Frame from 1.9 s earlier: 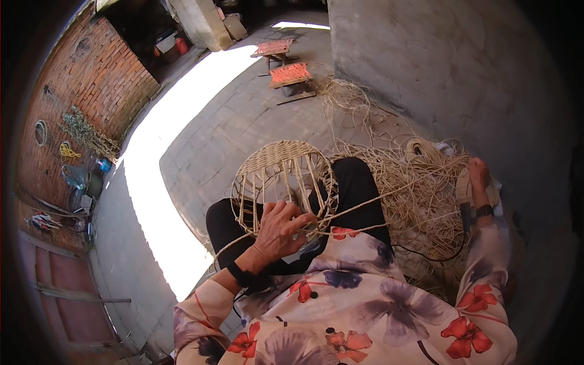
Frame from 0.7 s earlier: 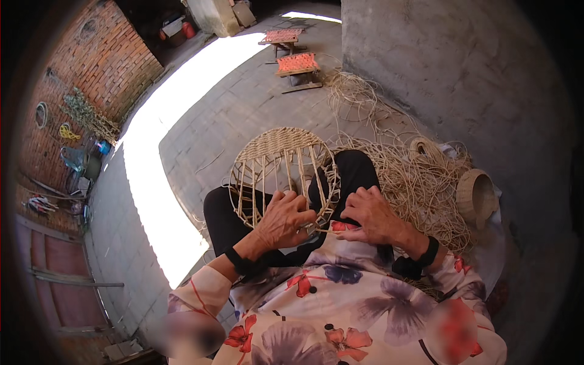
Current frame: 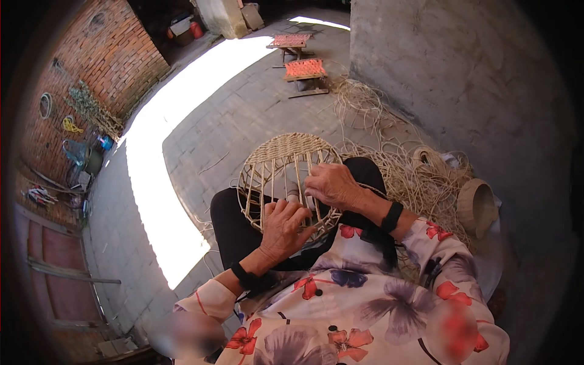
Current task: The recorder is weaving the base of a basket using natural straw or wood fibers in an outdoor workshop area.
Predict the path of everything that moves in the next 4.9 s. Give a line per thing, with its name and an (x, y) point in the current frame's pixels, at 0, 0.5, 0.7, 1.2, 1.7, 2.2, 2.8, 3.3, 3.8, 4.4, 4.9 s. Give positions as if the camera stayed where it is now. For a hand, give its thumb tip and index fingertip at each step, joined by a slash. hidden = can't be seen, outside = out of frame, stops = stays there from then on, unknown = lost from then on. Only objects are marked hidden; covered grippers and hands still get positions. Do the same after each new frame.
long straw weaving cord: (365, 186) (361, 186) (360, 186) (401, 212) (333, 230) (397, 214) (350, 174) (345, 174) (338, 182) (316, 198) (315, 204)
left hand: (312, 229)/(307, 218) (314, 231)/(316, 220) (313, 234)/(315, 220) (315, 230)/(320, 220) (314, 229)/(316, 221) (317, 218)/(313, 215) (304, 198)/(302, 197) (306, 194)/(305, 186) (309, 210)/(317, 193) (272, 220)/(281, 216) (264, 214)/(270, 213)
right hand: (308, 192)/(312, 186) (328, 240)/(329, 236) (326, 246)/(321, 235) (488, 191)/(469, 200) (344, 238)/(353, 230) (493, 161)/(497, 166) (407, 199)/(412, 199) (325, 232)/(314, 221) (327, 236)/(318, 229) (329, 220)/(313, 216) (324, 233)/(317, 229)

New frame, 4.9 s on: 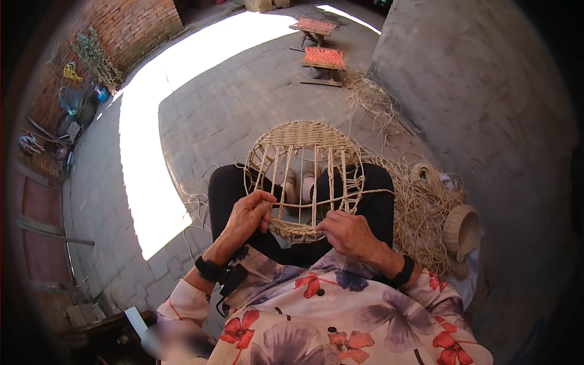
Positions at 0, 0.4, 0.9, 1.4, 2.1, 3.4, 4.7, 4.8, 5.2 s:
long straw weaving cord: (324, 202) (322, 200) (351, 208) (361, 211) (234, 223) (224, 222) stops
left hand: (269, 202)/(275, 202) (265, 208)/(267, 211) (291, 182)/(292, 177) (281, 250)/(285, 224) (188, 213)/(181, 222) (119, 251)/(117, 241) (275, 221)/(276, 216) (275, 221)/(277, 216) (280, 223)/(278, 217)
right hand: (329, 233)/(323, 228) (312, 230)/(299, 221) (297, 238)/(296, 223) (300, 229)/(295, 220) (335, 198)/(332, 186) (367, 193)/(363, 184) (301, 211)/(292, 210) (302, 210)/(293, 209) (315, 209)/(308, 207)

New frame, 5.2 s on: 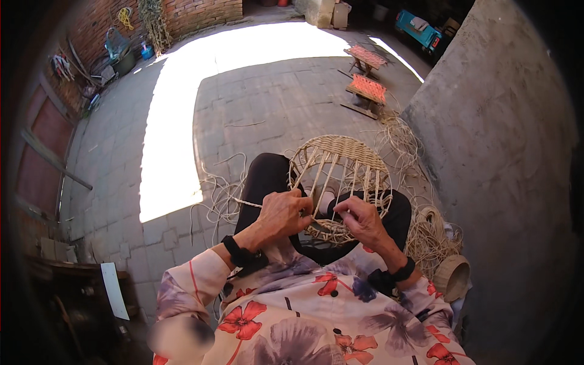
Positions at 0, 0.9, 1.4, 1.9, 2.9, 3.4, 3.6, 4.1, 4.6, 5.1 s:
long straw weaving cord: (250, 203) (251, 207) (250, 209) (255, 194) (287, 185) (298, 164) (300, 157) (286, 158) stops
right hand: (344, 214)/(339, 210) (318, 219)/(318, 215) (314, 221)/(317, 217) (316, 222)/(320, 217) (326, 212)/(332, 211) (333, 187)/(335, 193) (323, 180)/(323, 185) (338, 180)/(336, 182) (318, 224)/(316, 220) (322, 222)/(323, 216)

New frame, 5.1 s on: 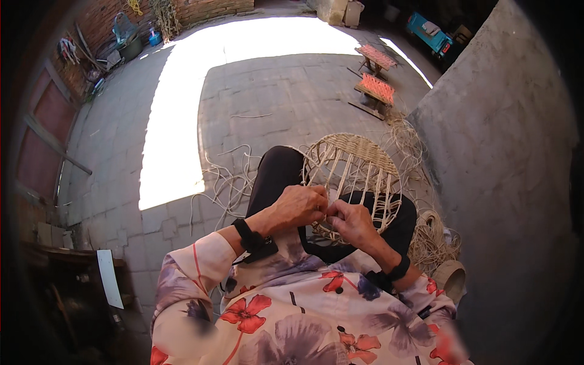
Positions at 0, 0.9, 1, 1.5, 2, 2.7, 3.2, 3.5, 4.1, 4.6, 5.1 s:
long straw weaving cord: (300, 155) (319, 219) (319, 218) (315, 212) (319, 211) (255, 192) (210, 210) (289, 195) (289, 190) (288, 167) (305, 162)
left hand: (323, 217)/(319, 212) (318, 244)/(319, 225) (323, 247)/(318, 223) (309, 224)/(311, 217) (313, 220)/(317, 215) (189, 150)/(188, 143) (70, 210)/(56, 189) (276, 230)/(282, 212) (254, 203)/(252, 203) (315, 214)/(318, 214) (328, 214)/(338, 208)
right hand: (330, 220)/(331, 214) (326, 220)/(326, 216) (328, 219)/(323, 217) (321, 213)/(318, 220) (322, 212)/(321, 221) (313, 229)/(317, 226) (314, 226)/(315, 232) (326, 215)/(323, 227) (337, 214)/(331, 225) (339, 193)/(333, 207) (353, 196)/(354, 204)

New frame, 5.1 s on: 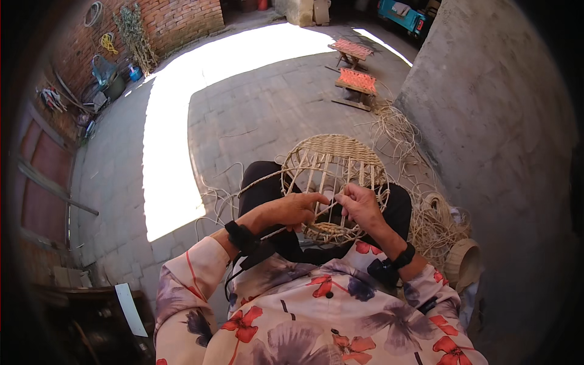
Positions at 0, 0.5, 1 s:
long straw weaving cord: (283, 172) (286, 184) (269, 189)
right hand: (337, 195)/(340, 203) (346, 211)/(349, 217) (327, 206)/(328, 205)

